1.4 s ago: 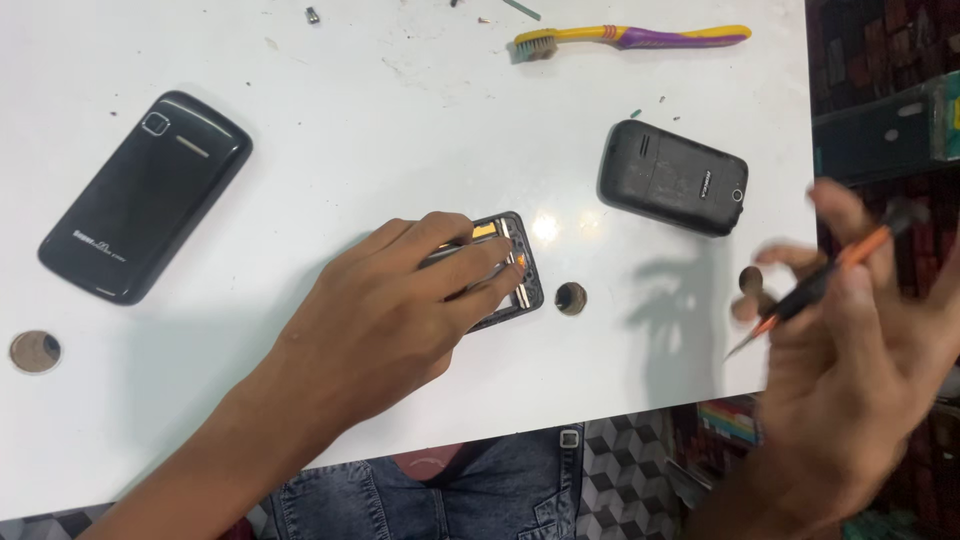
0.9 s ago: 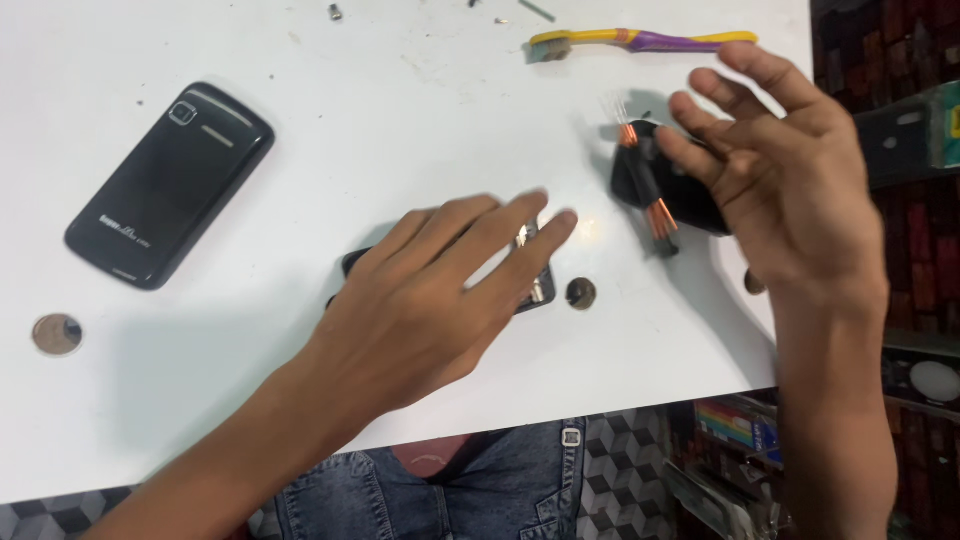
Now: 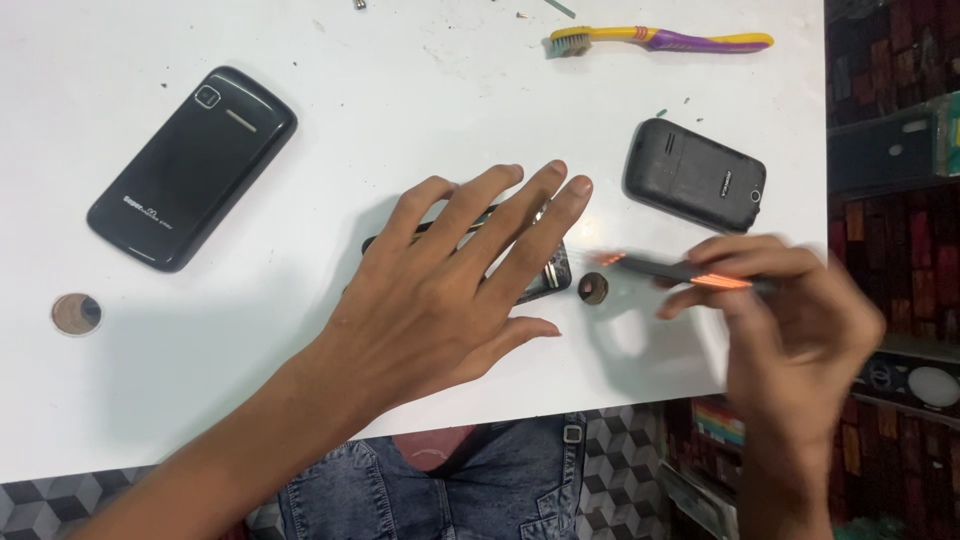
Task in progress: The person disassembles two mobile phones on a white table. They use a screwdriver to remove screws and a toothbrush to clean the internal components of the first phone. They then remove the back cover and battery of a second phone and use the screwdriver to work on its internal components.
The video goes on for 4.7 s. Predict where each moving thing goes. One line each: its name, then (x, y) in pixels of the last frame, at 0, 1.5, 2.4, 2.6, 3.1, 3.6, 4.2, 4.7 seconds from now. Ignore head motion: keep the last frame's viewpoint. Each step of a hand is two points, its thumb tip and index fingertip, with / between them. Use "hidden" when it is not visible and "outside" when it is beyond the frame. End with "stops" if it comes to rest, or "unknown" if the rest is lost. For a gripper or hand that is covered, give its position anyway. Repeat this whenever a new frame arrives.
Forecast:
orange and black screwdriver: (678, 273) (777, 49) (785, 55) (738, 94) (658, 132) (644, 136) (663, 128) (665, 139)
left hand: (555, 342)/(571, 192) (550, 312)/(546, 255) (547, 312)/(544, 255) (557, 319)/(543, 241) (509, 250)/(512, 233) (521, 268)/(533, 241) (559, 310)/(544, 242) (548, 303)/(524, 252)
right hand: (719, 281)/(714, 271) (796, 48)/outside (813, 52)/outside (774, 73)/outside (655, 136)/(746, 86) (647, 141)/(724, 97) (678, 129)/(829, 23) (665, 139)/(823, 56)

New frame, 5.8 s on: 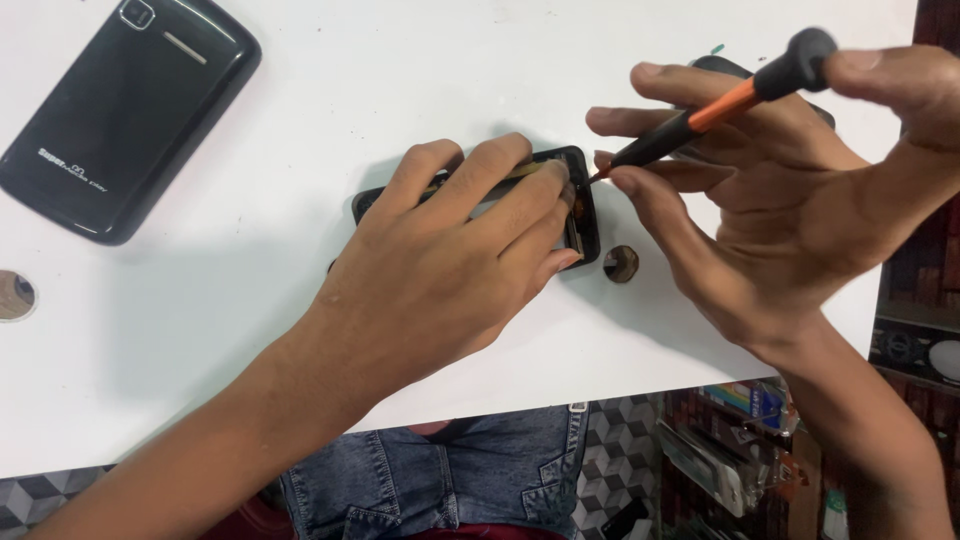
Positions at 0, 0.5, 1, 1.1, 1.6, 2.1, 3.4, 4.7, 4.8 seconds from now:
orange and black screwdriver: (698, 121) (674, 146) (672, 141) (672, 138) (677, 137) (713, 111) (673, 125) (688, 132) (681, 128)
opened phone frame with circuit board: (474, 226) (473, 222) (471, 227) (463, 222) (474, 192) (484, 189) (478, 196) (485, 210) (482, 211)
left hand: (559, 263)/(531, 207) (557, 251)/(538, 218) (548, 246)/(547, 213) (540, 203)/(543, 181) (559, 144)/(573, 129) (552, 133)/(589, 132) (557, 142)/(569, 123) (555, 155)/(578, 141) (549, 151)/(570, 132)
right hand: (650, 184)/(718, 95) (651, 194)/(684, 113) (650, 176)/(716, 95) (646, 174)/(767, 107) (638, 228)/(789, 143) (687, 162)/(835, 55) (590, 134)/(772, 57) (615, 176)/(801, 103) (637, 176)/(799, 91)

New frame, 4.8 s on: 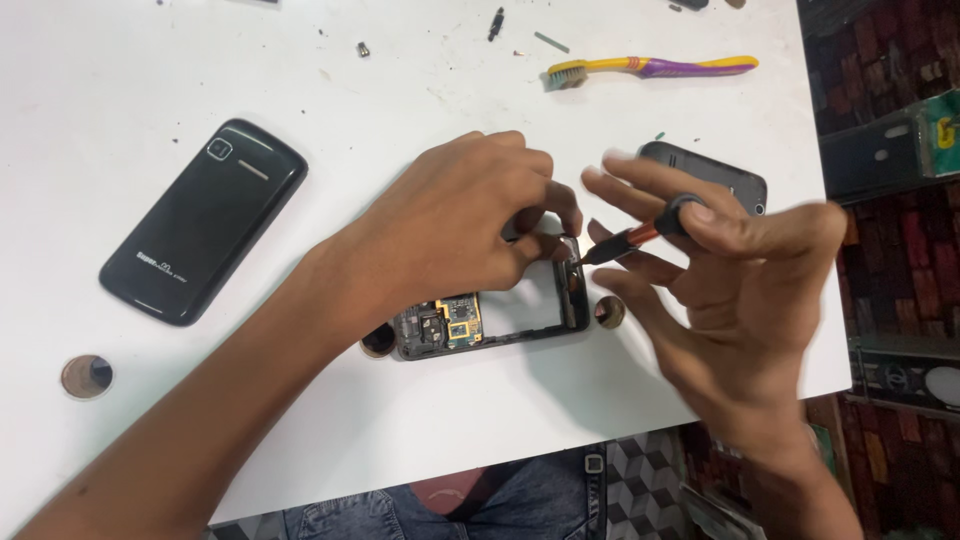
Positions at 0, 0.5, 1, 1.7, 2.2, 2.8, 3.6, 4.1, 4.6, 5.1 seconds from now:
orange and black screwdriver: (633, 237) (633, 266) (647, 252) (678, 297) (740, 320) (718, 400) (682, 405) (627, 385) (605, 352) (594, 349)
opened phone frame with circuit board: (489, 297) (497, 298) (497, 297) (447, 250) (502, 273) (501, 294) (506, 298) (509, 279) (509, 290) (504, 292)
left hand: (539, 244)/(554, 229) (556, 249)/(565, 232) (567, 256)/(571, 233) (548, 338)/(581, 277) (559, 367)/(594, 307) (533, 412)/(529, 375) (533, 412)/(532, 383) (519, 416)/(526, 367) (519, 408)/(522, 373) (516, 398)/(518, 361)
right hand: (608, 269)/(705, 216) (629, 277)/(694, 255) (630, 274)/(729, 255) (672, 304)/(725, 264) (748, 334)/(836, 282) (670, 369)/(672, 348) (665, 398)/(645, 382) (662, 371)/(600, 358) (577, 389)/(684, 328) (579, 380)/(665, 317)

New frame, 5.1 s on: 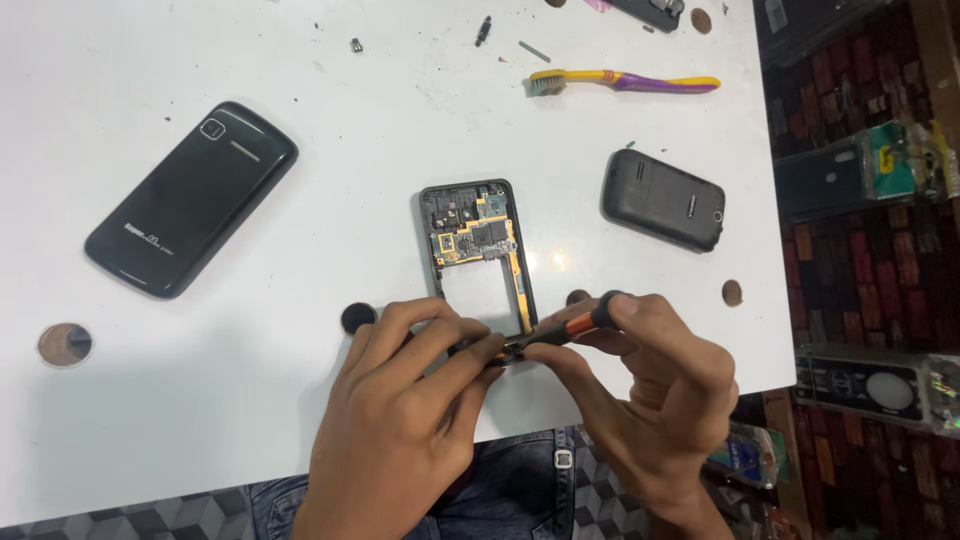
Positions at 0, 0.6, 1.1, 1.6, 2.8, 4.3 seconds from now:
orange and black screwdriver: (564, 330) (556, 341) (581, 330) (592, 325) (581, 339) (572, 379)
left hand: (486, 382)/(490, 345) (487, 383)/(493, 346) (485, 380)/(490, 346) (492, 377)/(491, 342) (471, 400)/(498, 364) (470, 420)/(494, 366)
right hand: (549, 362)/(633, 297) (544, 364)/(594, 295) (572, 353)/(642, 298) (585, 341)/(663, 292) (562, 366)/(621, 304) (536, 398)/(617, 359)

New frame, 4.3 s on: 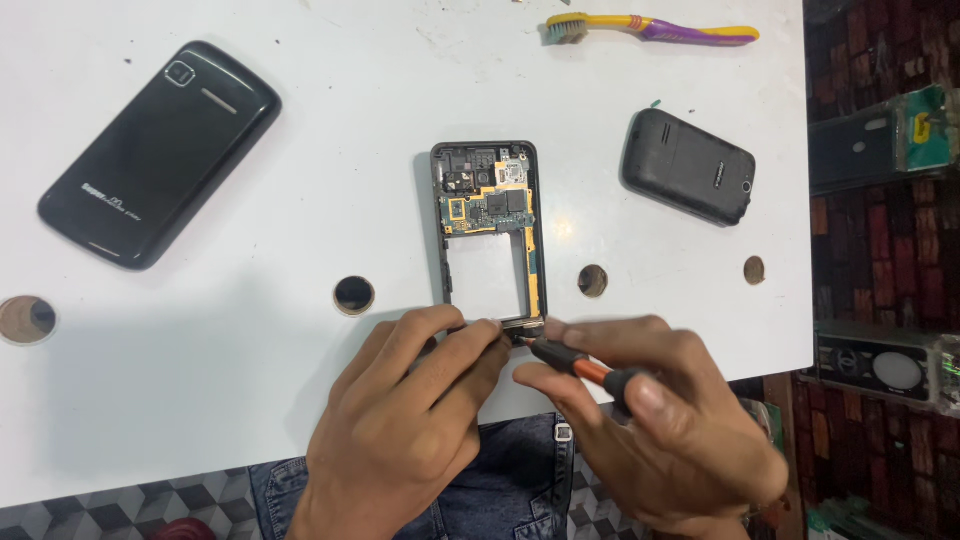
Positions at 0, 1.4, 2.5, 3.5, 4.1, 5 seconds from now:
orange and black screwdriver: (579, 364) (588, 303) (570, 329) (532, 349) (556, 329) (570, 338)
opened phone frame with circuit board: (489, 245) (494, 244) (487, 241) (480, 247) (473, 237) (468, 240)
left hand: (469, 403)/(495, 347) (467, 368)/(491, 340) (468, 373)/(492, 330) (461, 371)/(488, 333) (459, 364)/(481, 330) (460, 364)/(478, 336)
right hand: (540, 382)/(631, 344) (567, 323)/(662, 264) (540, 351)/(638, 322) (530, 355)/(585, 324) (532, 339)/(634, 322) (535, 342)/(640, 341)

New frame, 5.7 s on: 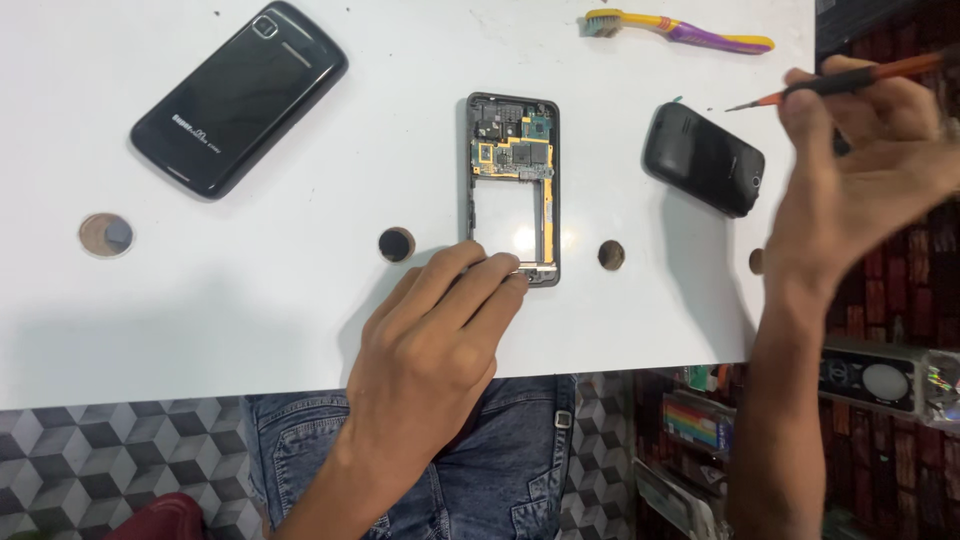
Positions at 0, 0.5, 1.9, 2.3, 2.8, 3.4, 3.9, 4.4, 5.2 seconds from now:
orange and black screwdriver: (847, 79) (836, 76) (642, 208) (638, 205) (638, 205) (643, 206) (656, 202) (650, 213) (654, 230)
opened phone frame with circuit board: (513, 189) (511, 184) (457, 221) stops
left hand: (484, 315)/(515, 277) (487, 311)/(519, 272) (489, 313)/(523, 274) (505, 314)/(525, 277) (506, 313)/(526, 279) (500, 310)/(542, 259) (509, 299)/(533, 260) (513, 318)/(538, 267) (520, 317)/(532, 271)
right hand: (800, 110)/outside (796, 93)/(950, 72) (622, 230)/(708, 158) (618, 231)/(703, 161) (619, 222)/(706, 162) (620, 225)/(715, 158) (639, 217)/(735, 154) (629, 232)/(735, 170) (621, 256)/(726, 217)

